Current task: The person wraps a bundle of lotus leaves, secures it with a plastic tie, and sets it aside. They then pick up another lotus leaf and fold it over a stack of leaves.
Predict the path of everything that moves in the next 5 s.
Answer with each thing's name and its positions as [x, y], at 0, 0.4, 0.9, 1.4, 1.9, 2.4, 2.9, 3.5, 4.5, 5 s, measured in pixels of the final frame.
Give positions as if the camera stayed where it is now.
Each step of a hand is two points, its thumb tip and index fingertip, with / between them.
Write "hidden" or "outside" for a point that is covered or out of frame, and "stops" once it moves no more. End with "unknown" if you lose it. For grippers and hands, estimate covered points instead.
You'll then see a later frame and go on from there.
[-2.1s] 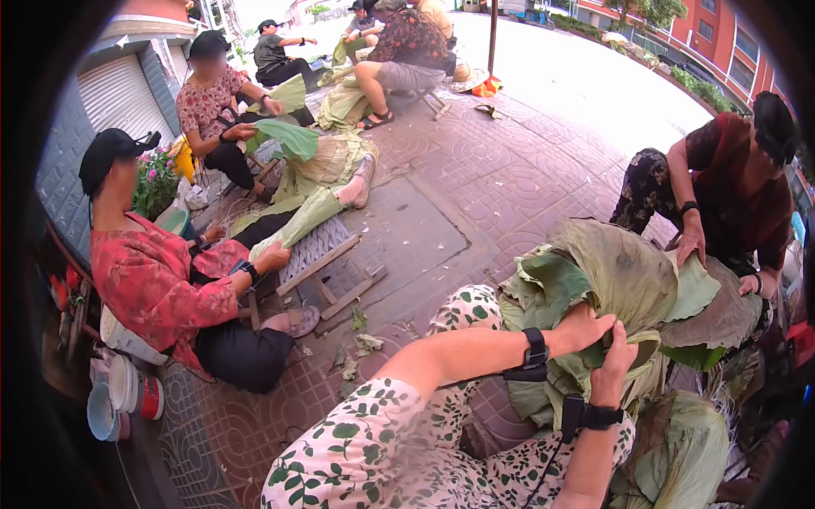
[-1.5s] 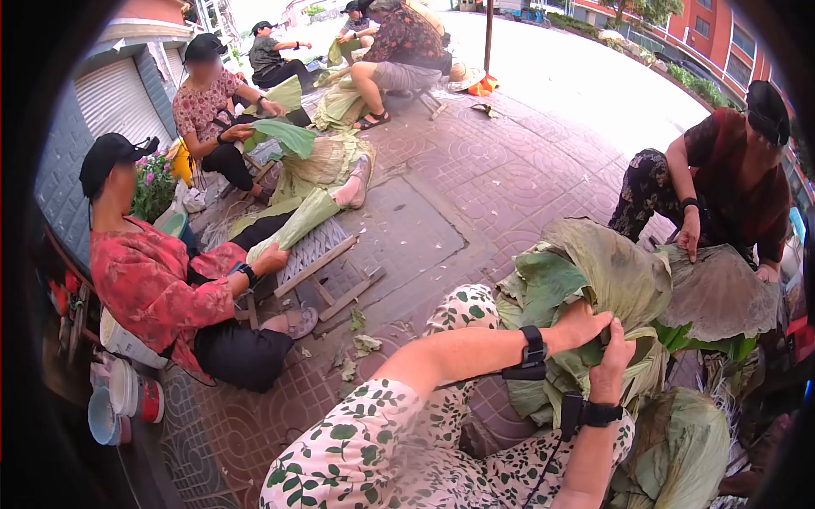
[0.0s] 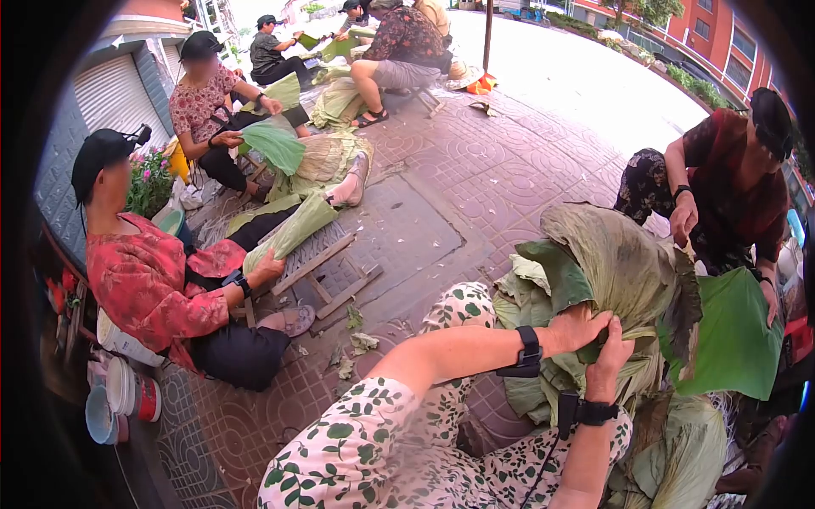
large pale green lotus leaf: [609, 265] [608, 284] [609, 268] [606, 259] [606, 260] [608, 265] [612, 267] [610, 262] [631, 304] [611, 294]
left hand: [606, 318]/[599, 313] [606, 312]/[599, 308] [605, 313]/[601, 305] [605, 311]/[596, 308] [604, 310]/[597, 309] [604, 312]/[598, 308] [603, 314]/[598, 311] [603, 315]/[599, 308] [613, 327]/[611, 317] [591, 341]/[625, 321]

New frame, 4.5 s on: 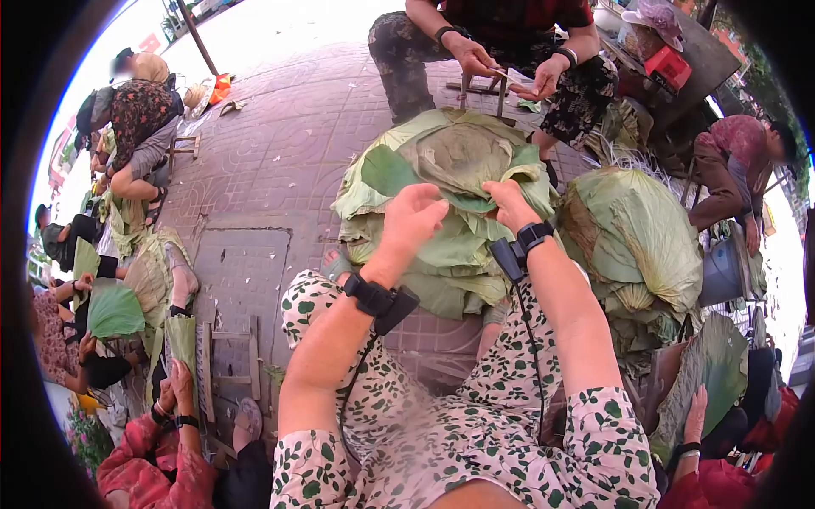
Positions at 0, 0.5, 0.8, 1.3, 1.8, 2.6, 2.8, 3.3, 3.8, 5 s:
large pale green lotus leaf: [456, 159] [420, 171] [436, 171] [463, 197] [508, 138] [471, 172] [462, 173] stops
left hand: [443, 202]/[436, 192] [433, 232]/[448, 188] [423, 211]/[419, 177] [472, 181]/[467, 177] [455, 117]/[454, 114] [408, 161]/[399, 165] [416, 165]/[406, 164] [424, 179]/[412, 172] [429, 181]/[420, 171] [425, 195]/[414, 187]
right hand: [482, 180]/[482, 183] [462, 196]/[450, 191] [479, 184]/[449, 182] [434, 290]/[433, 285] [442, 299]/[442, 292] [453, 290]/[452, 282] [447, 297]/[445, 290] [436, 302]/[443, 288] [440, 290]/[441, 284] [585, 311]/[598, 298]

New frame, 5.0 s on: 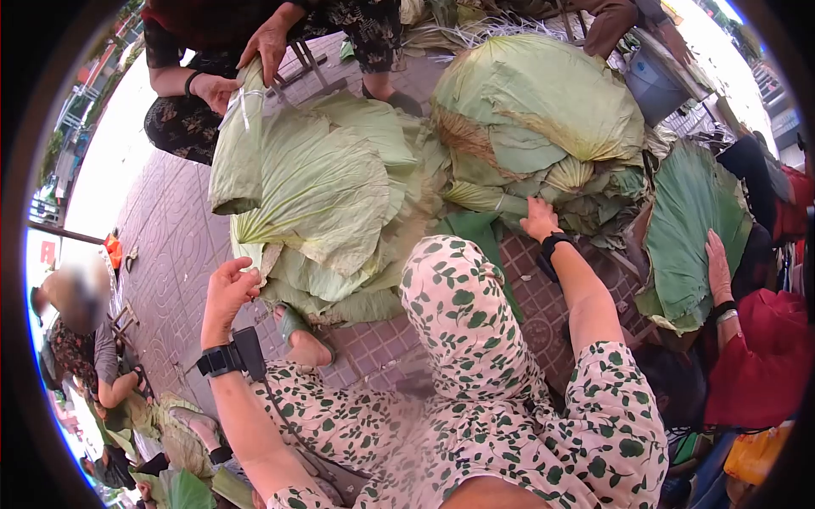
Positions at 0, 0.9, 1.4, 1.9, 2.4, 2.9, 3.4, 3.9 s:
rolled lotus leaf bundle: [494, 200] hidden hidden [481, 148] [245, 263] [246, 284] [238, 294] [242, 293]
white plastic tie: [498, 201] hidden hidden [469, 128] [229, 258] [225, 270] stops

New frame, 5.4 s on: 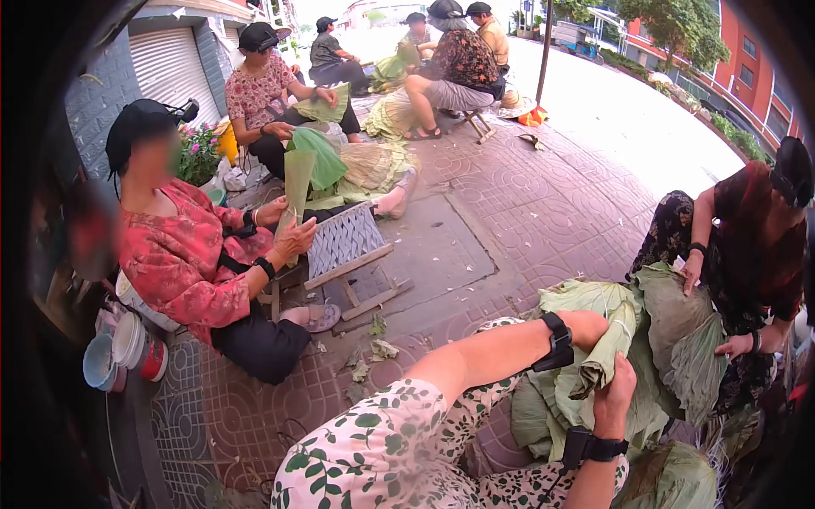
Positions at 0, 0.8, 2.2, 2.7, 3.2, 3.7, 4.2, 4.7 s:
rolled lotus leaf bundle: [611, 344] [637, 351] [641, 309] [660, 327] [639, 318] [640, 321] [642, 323] [648, 330]
white plastic tie: [621, 323] [642, 313] [639, 313] [667, 310] [644, 308] [642, 305] [634, 298] [623, 288]
left hand: [594, 350]/[594, 341] [622, 343]/[645, 299] [636, 291]/[633, 306] [637, 306]/[634, 302] [633, 290]/[634, 295] [624, 274]/[628, 283] [604, 251]/[612, 258] [569, 222]/[580, 227]
right hand: [621, 353]/[612, 347] [645, 364]/[636, 349] [630, 347]/[633, 336] [650, 352]/[650, 338] [629, 348]/[631, 336] [631, 349]/[632, 339] [634, 353]/[637, 341] [642, 359]/[643, 347]

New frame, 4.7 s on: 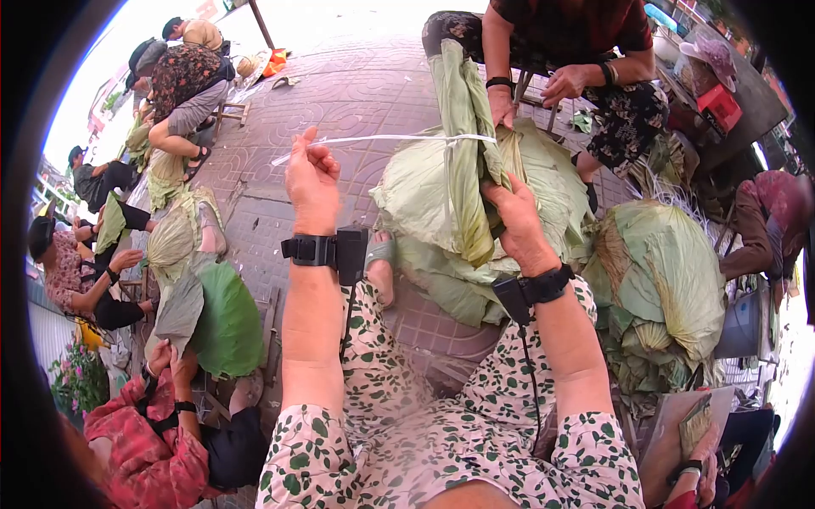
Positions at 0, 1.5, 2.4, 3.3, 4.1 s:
rolled lotus leaf bundle: [467, 153] [473, 146] [473, 150] [440, 147] [412, 139]
white plastic tie: [407, 137] [452, 140] [452, 150] [468, 121] [435, 135]
left hand: [298, 136]/[316, 128] [477, 171]/[467, 157] [460, 190]/[444, 161] [440, 159]/[437, 149] [403, 142]/[416, 139]
right hand: [485, 184]/[478, 171] [475, 185]/[479, 169] [494, 171]/[496, 168] [553, 156]/[549, 157] [500, 174]/[486, 189]

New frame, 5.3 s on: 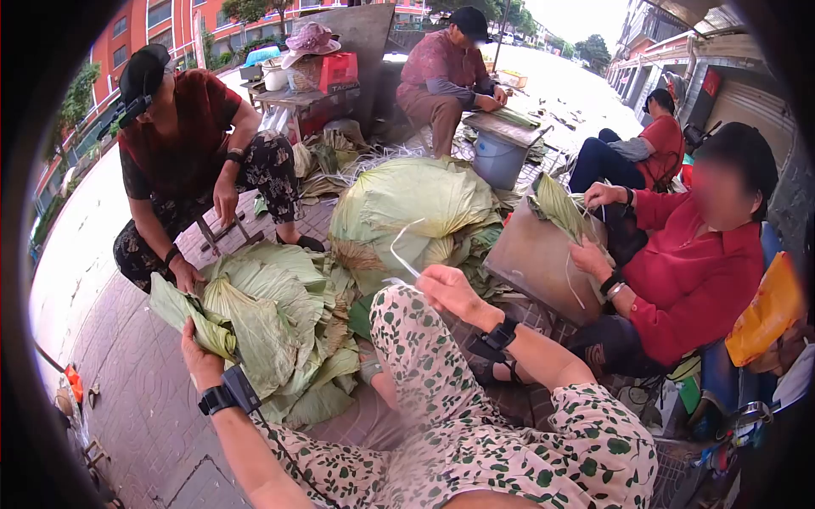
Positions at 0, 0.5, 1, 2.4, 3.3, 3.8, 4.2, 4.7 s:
rolled lotus leaf bundle: [194, 318] [174, 298] [169, 344] [178, 340] stops
white plastic tie: [400, 251] [408, 307] [418, 306] hidden hidden hidden hidden hidden
left hand: [189, 317]/[196, 310] [176, 299]/[182, 295] [171, 343]/[174, 343] [179, 339]/[181, 340] stops
right hand: [421, 279]/[421, 288] [422, 325]/[425, 322] stops

